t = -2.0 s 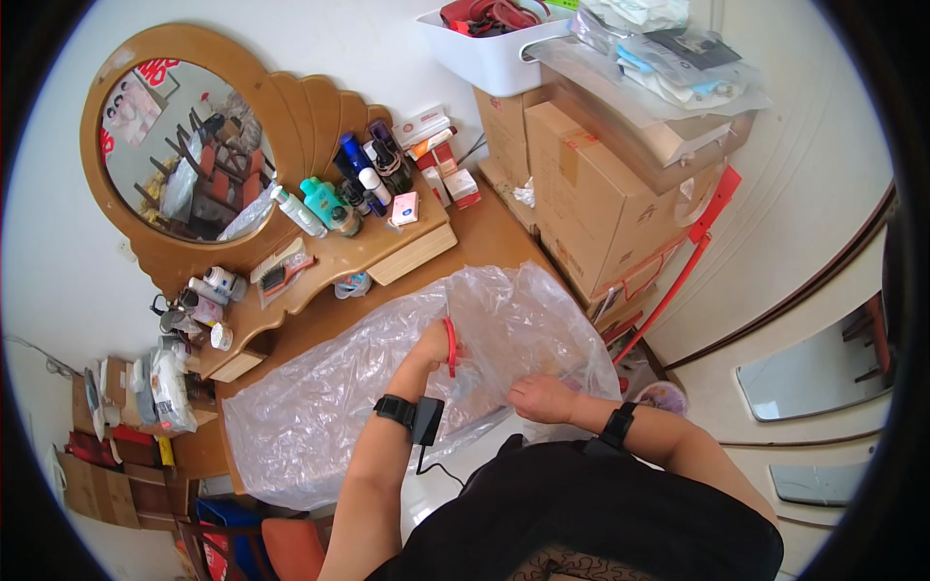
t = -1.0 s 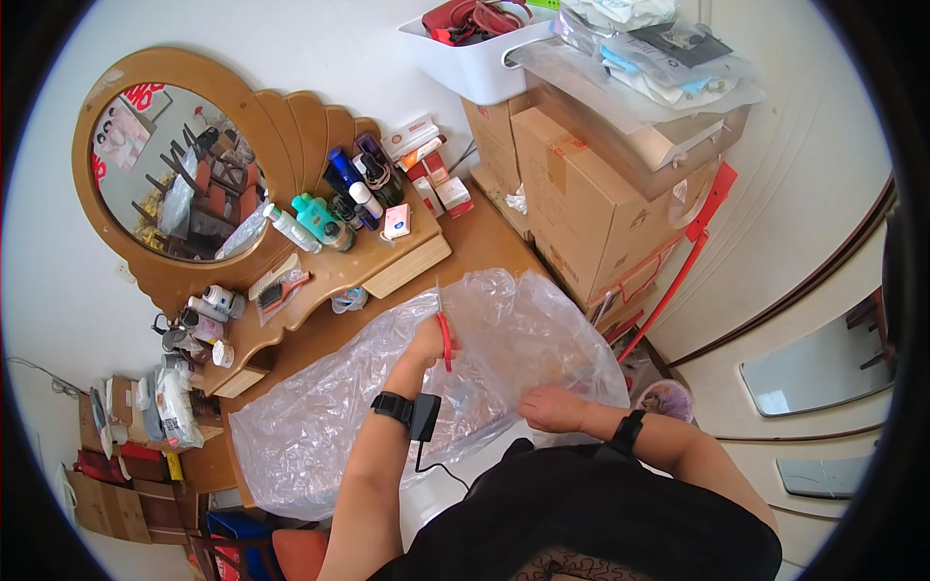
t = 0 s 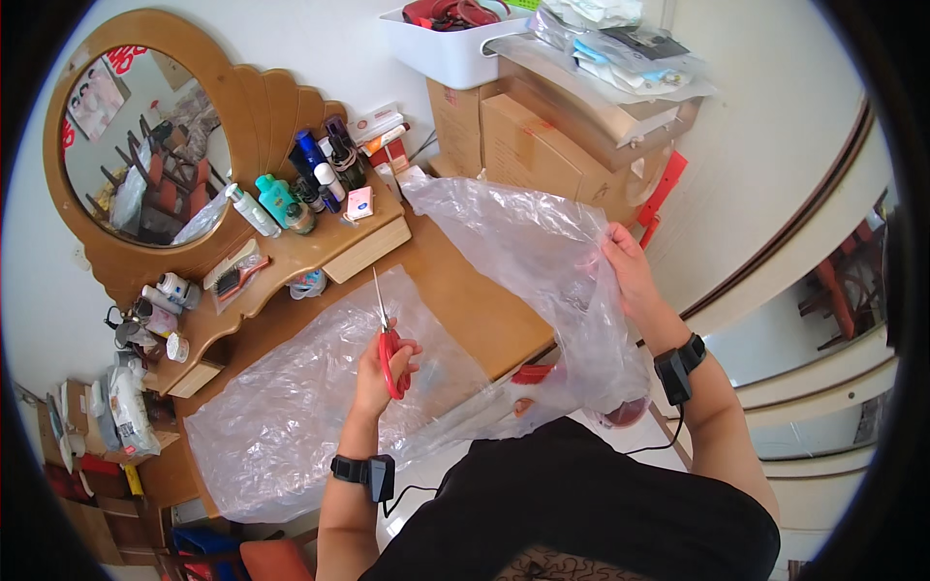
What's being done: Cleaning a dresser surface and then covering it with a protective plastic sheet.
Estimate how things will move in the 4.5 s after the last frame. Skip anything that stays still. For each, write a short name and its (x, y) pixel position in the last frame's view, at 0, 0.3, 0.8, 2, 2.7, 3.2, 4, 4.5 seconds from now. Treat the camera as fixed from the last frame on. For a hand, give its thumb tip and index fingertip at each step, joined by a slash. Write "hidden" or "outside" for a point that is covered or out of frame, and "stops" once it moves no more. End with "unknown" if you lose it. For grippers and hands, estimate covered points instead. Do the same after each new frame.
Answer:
red-handled scissors: (387, 340) (425, 346) (460, 392) (607, 409) (557, 421) (509, 488) (491, 528) (482, 528)
small clear plastic offcut: (552, 276) (600, 335) (648, 431) (612, 431) (628, 405) (627, 371) (534, 327) hidden
left hand: (410, 349)/(397, 324) (445, 356)/(436, 328) (466, 399)/(458, 377) (608, 430)/(603, 407) (562, 436)/(551, 412) (515, 499)/(501, 480) (506, 534)/(486, 521) (498, 534)/(473, 521)
right hand: (603, 236)/(598, 238) (672, 280)/(657, 280) (683, 414)/(684, 409) (616, 427)/(614, 430) (637, 393)/(636, 386) (631, 370)/(635, 363) (528, 332)/(525, 325) (539, 330)/(534, 322)

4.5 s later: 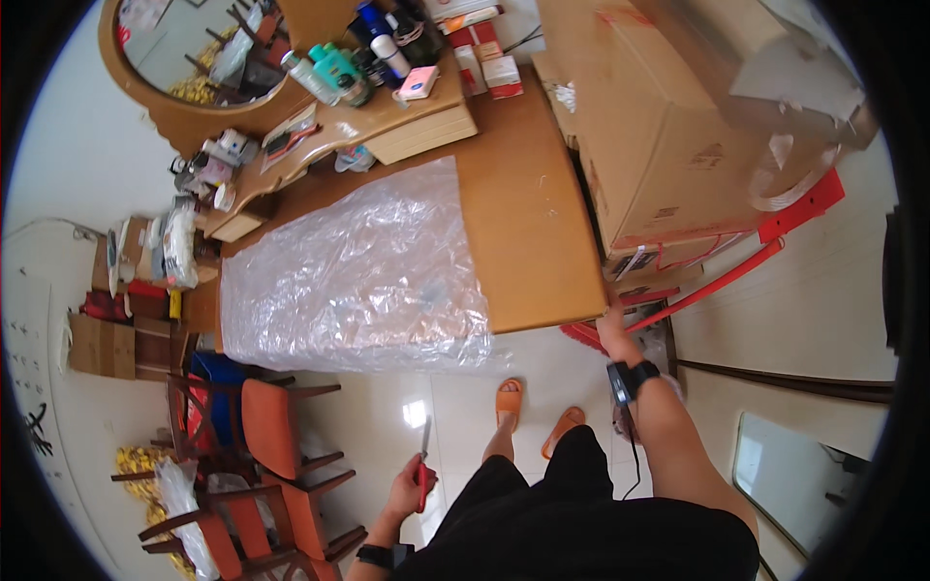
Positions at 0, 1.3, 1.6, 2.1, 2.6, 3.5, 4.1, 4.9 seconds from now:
red-handled scissors: (423, 468) (283, 371) (258, 383) (233, 328) (227, 308) (223, 315) stops
large clear plastic sheet: (366, 283) (366, 298) (373, 293) (380, 284) (358, 291) (386, 305) (371, 301) (368, 281)
left hand: (431, 482)/(420, 456) (301, 376)/(278, 369) (269, 384)/(255, 382) (240, 332)/(230, 328) (235, 311)/(232, 307) (216, 273)/(222, 275) (250, 304)/(260, 308) (239, 249)/(240, 255)
right hand: (592, 299)/(592, 286) (595, 303)/(594, 303) (603, 285)/(601, 285) (643, 288)/(646, 287) (509, 173)/(509, 152) (614, 142)/(620, 146) (619, 153)/(626, 158) (506, 151)/(517, 132)

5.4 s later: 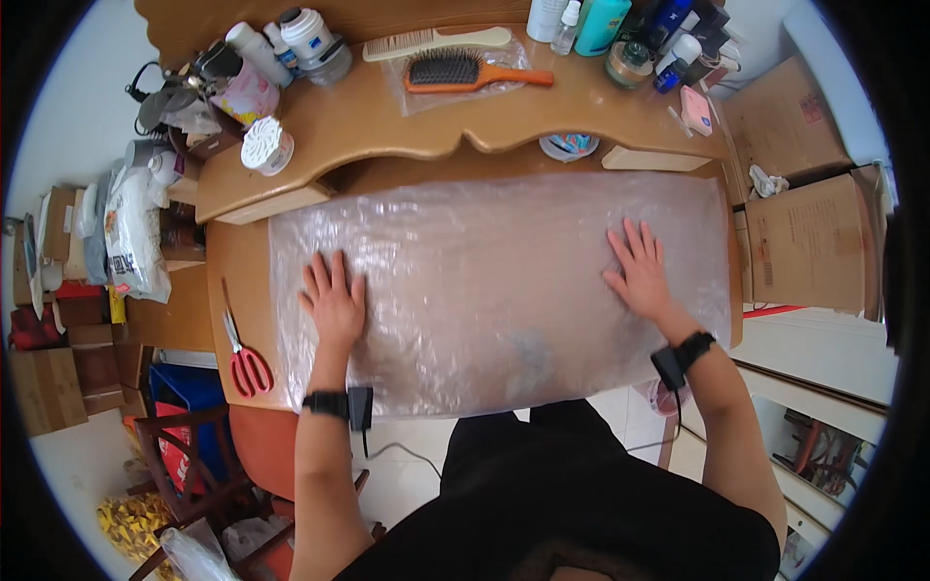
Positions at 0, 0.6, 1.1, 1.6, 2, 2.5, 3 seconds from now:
large clear plastic sheet: (497, 290) (484, 300) (524, 284) (570, 316) (575, 336) (556, 343) (513, 313)
left hand: (361, 279)/(338, 254) (316, 411)/(285, 401) (305, 419)/(311, 416) (251, 419)/(257, 417) (257, 429)/(263, 432) (276, 440)/(282, 435) (294, 421)/(293, 416)
right hand: (609, 277)/(614, 235) (621, 254)/(627, 216) (694, 376)/(695, 374) (683, 375)/(682, 373) (712, 374)/(712, 375) (730, 355)/(739, 353) (588, 361)/(593, 323)

